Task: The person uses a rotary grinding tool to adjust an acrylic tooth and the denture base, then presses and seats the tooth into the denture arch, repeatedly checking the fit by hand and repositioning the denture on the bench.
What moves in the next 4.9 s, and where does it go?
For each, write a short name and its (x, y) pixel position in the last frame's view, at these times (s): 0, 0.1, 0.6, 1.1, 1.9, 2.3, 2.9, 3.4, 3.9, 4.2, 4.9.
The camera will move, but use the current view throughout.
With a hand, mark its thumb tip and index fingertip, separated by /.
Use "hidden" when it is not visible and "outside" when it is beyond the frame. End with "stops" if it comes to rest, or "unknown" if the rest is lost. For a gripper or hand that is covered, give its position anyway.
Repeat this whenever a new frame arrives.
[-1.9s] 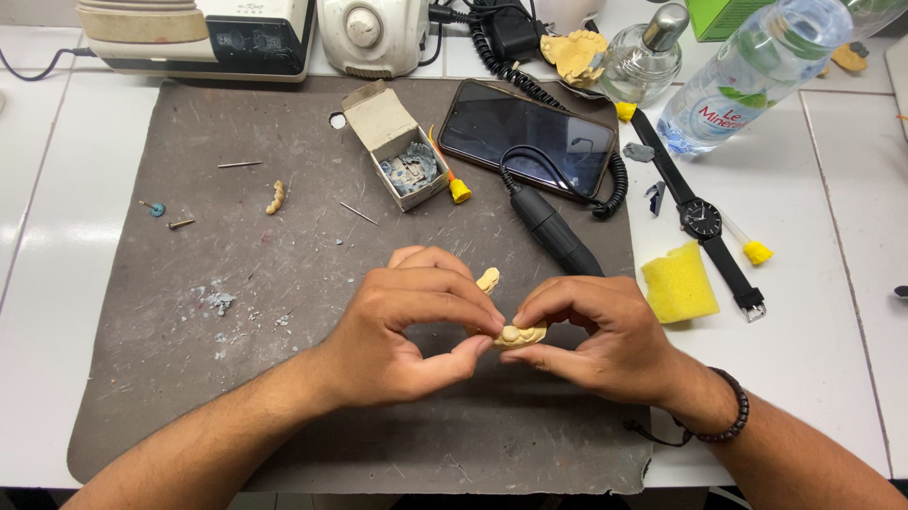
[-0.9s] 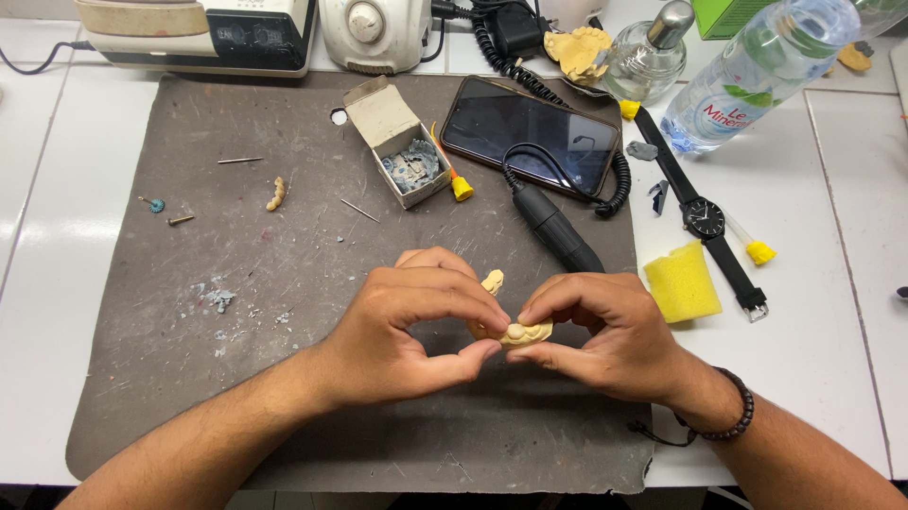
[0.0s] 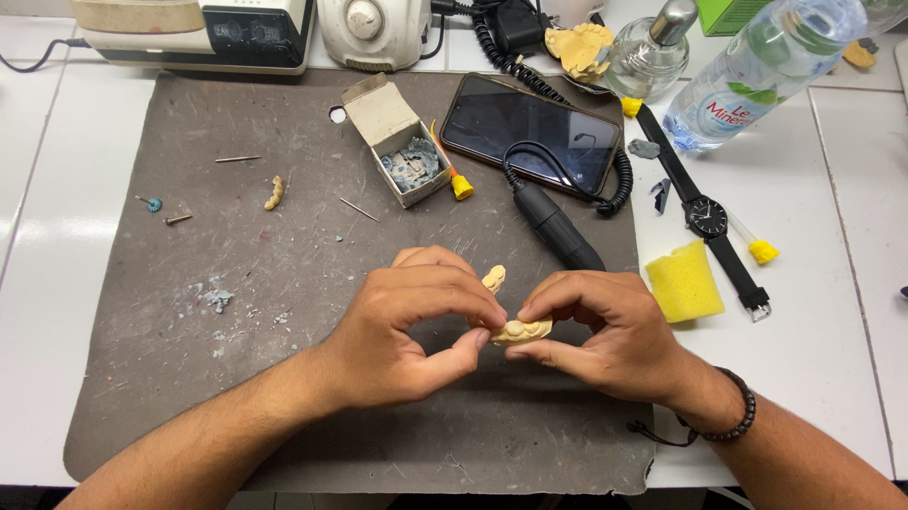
yellow dental arch model: (502, 323) (502, 324) (503, 325) (500, 318) (501, 319) (501, 320) (503, 314) (495, 284) (499, 282) (492, 288) (476, 301)
left hand: (478, 340)/(492, 324) (478, 341)/(494, 321) (491, 338)/(491, 324) (487, 338)/(485, 306) (480, 334)/(487, 313) (485, 339)/(490, 319) (494, 349)/(498, 323) (493, 317)/(504, 310) (509, 310)/(532, 289) (498, 316)/(527, 289) (321, 400)/(302, 398)
right hand: (524, 354)/(527, 317) (526, 354)/(528, 315) (523, 360)/(525, 320) (524, 350)/(527, 313) (526, 350)/(529, 313) (526, 355)/(530, 315) (525, 346)/(527, 309) (536, 255)/(546, 225) (708, 79)/outside (738, 133)/(819, 26) (832, 262)/(822, 301)

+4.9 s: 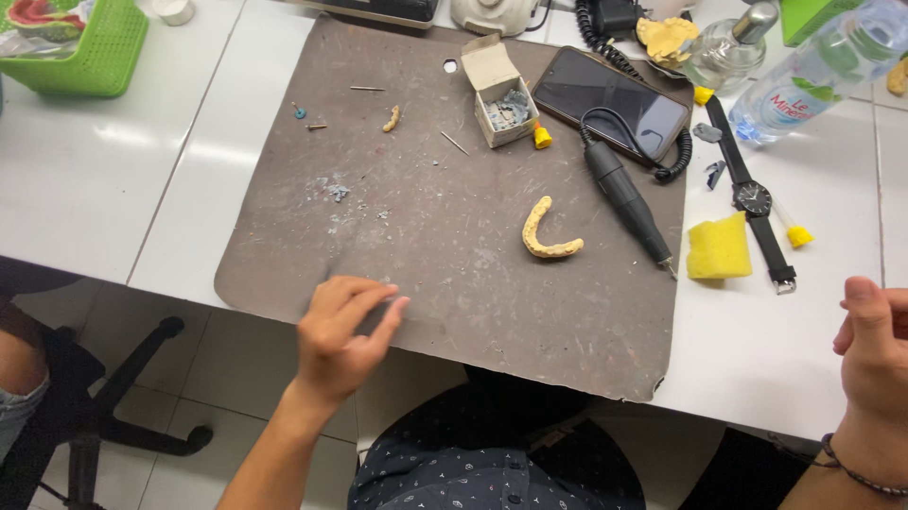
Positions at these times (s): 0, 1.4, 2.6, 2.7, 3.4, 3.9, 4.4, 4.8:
yellow dental arch model: (539, 241) (539, 241) (550, 244) (552, 243) (552, 240) (545, 225) (534, 222) (534, 222)
yellow sponge: (718, 248) (718, 248) (710, 241) (713, 238) (729, 194) stops
dark blue articulating paper: (714, 173) (725, 175) (588, 237) (588, 237) (588, 237) (587, 238) (582, 236) (576, 233)
left hand: (400, 301)/(389, 293) (363, 268)/(324, 299) (550, 291)/(543, 260) (552, 287)/(544, 259) (550, 279)/(548, 255) (540, 260)/(543, 232) (336, 202)/(345, 186) (379, 146)/(385, 136)
right hand: (859, 282)/(844, 317) (687, 207)/(696, 194) (701, 155)/(701, 115) (706, 157)/(703, 141) (570, 116)/(571, 101) (601, 257)/(594, 221) (594, 255)/(591, 231) (588, 248)/(586, 224)

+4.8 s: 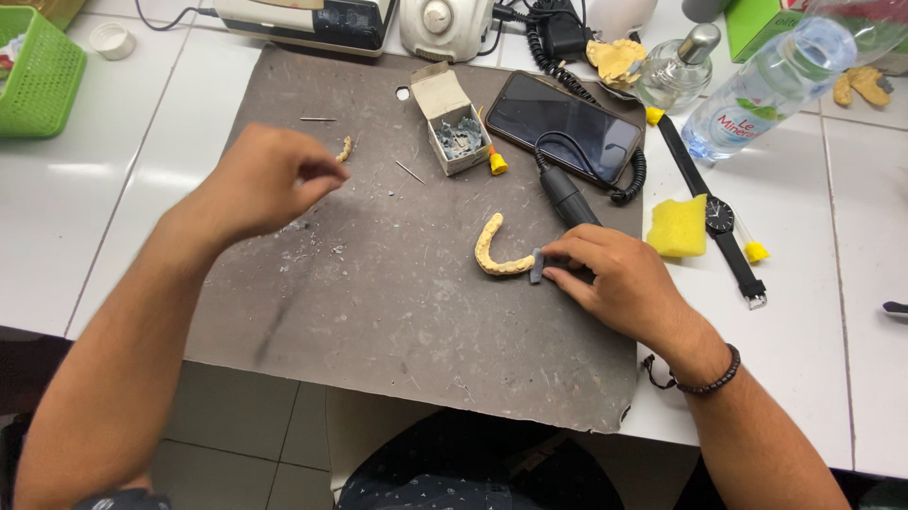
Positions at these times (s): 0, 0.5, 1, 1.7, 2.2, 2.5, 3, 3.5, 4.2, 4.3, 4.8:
small cardboard carving wax box: (454, 129) (454, 129) (462, 134) (451, 132) (200, 87) (202, 96) stops
dark blue articulating paper: (536, 266) (537, 266) (536, 269) (536, 269) (536, 268) (536, 267) (539, 279) (545, 281) (542, 278) (550, 292) (546, 274)
left hand: (335, 183)/(341, 172) (463, 111)/(466, 95) (449, 113)/(460, 56) (450, 148)/(452, 125) (229, 89)/(212, 68) (386, 134)/(379, 105) (498, 303)/(511, 243) (533, 303)/(546, 269) (530, 293)/(527, 290) (531, 300)/(535, 286) (526, 289)/(534, 273)
right hand: (551, 278)/(548, 254) (547, 276)/(550, 256) (547, 279)/(549, 256) (547, 279)/(550, 258) (548, 280)/(550, 256) (557, 286)/(550, 262) (549, 288)/(536, 247) (561, 299)/(562, 276) (554, 297)/(551, 288) (560, 297)/(558, 288) (558, 311)/(564, 281)

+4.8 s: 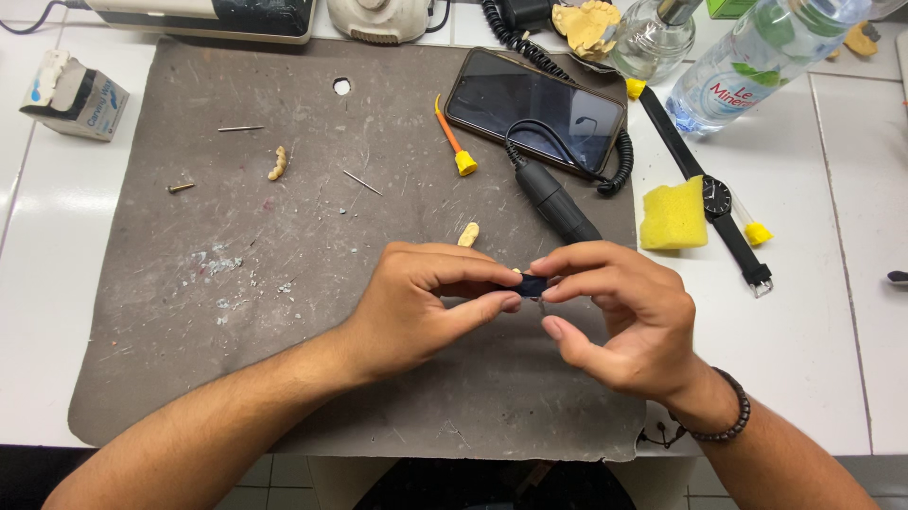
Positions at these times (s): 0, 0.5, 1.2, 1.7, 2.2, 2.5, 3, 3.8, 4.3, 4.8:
yellow dental arch model: (477, 262) (477, 262) (473, 273) (475, 286) (489, 285) stops
left hand: (508, 302)/(516, 282) (508, 301)/(516, 273) (476, 315)/(484, 280) (472, 317)/(490, 289) (483, 312)/(490, 283) (485, 310)/(487, 290) (488, 308)/(486, 291) (486, 289)/(486, 282) stops
right hand: (546, 320)/(550, 287) (548, 296)/(554, 265) (531, 296)/(530, 266) (537, 288)/(525, 273) (543, 289)/(527, 275) (545, 288)/(529, 274) (530, 298)/(520, 286) stops

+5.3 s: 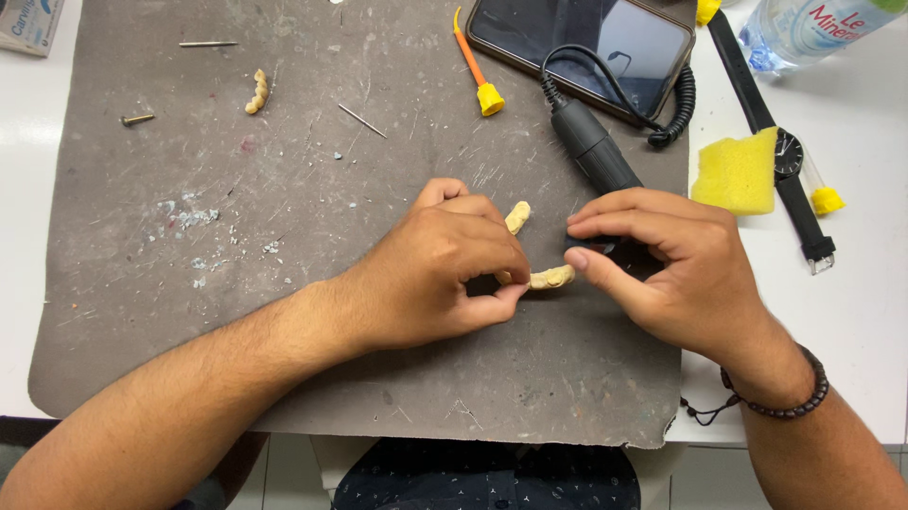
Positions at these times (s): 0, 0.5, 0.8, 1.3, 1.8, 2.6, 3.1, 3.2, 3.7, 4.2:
yellow dental arch model: (522, 264) (509, 263) (537, 268) (546, 275) (552, 269) (536, 237) (509, 252) stops
dark blue articulating paper: (589, 244) (585, 213) stops
small acrylic tooth: (544, 257) (553, 262) (559, 265) hidden hidden hidden hidden hidden (656, 200) (651, 182)
small acrylic tooth: hidden hidden hidden hidden hidden hidden hidden hidden (498, 239) (509, 200)
left hand: (514, 298)/(516, 290) (472, 237)/(481, 216) (514, 288)/(540, 249) (517, 292)/(541, 255) (520, 275)/(541, 251) (530, 277)/(567, 202) (470, 233)/(483, 212) (474, 235)/(482, 219) (509, 260)/(521, 235) (496, 204)/(520, 184)
right hand: (573, 261)/(578, 233) (555, 301)/(549, 264) (570, 297)/(570, 246) (562, 309)/(568, 259) (557, 304)/(577, 255) (561, 276)/(576, 237) (532, 294)/(535, 260) (530, 296)/(533, 262) (638, 207)/(644, 195) (667, 186)/(638, 174)

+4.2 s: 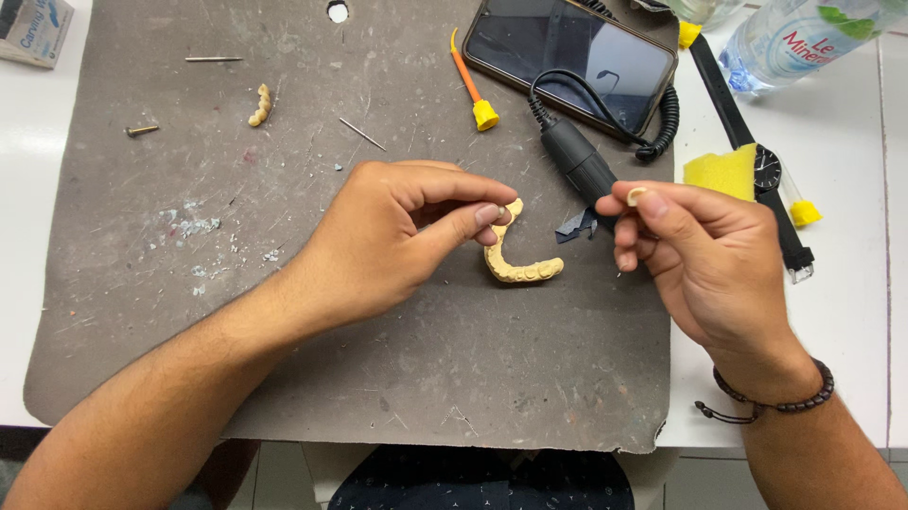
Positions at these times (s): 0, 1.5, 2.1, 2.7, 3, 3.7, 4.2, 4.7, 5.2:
small acrylic tooth: (637, 195) hidden hidden hidden (526, 319) stops
small acrylic tooth: (502, 213) hidden hidden hidden hidden (543, 301) (545, 292) (549, 293) (508, 277)
left hand: (490, 217)/(512, 197) (470, 306)/(489, 286) (474, 302)/(490, 282) (503, 279)/(530, 247) (466, 265)/(474, 245) (526, 307)/(566, 220) (533, 297)/(572, 214) (510, 304)/(548, 236) (490, 293)/(500, 271)
right hand: (653, 200)/(625, 188) (537, 332)/(531, 305) (518, 305)/(523, 276) (532, 328)/(545, 290) (536, 341)/(533, 314) (542, 311)/(544, 278) (544, 302)/(568, 271) (544, 302)/(558, 280) (524, 294)/(525, 276)

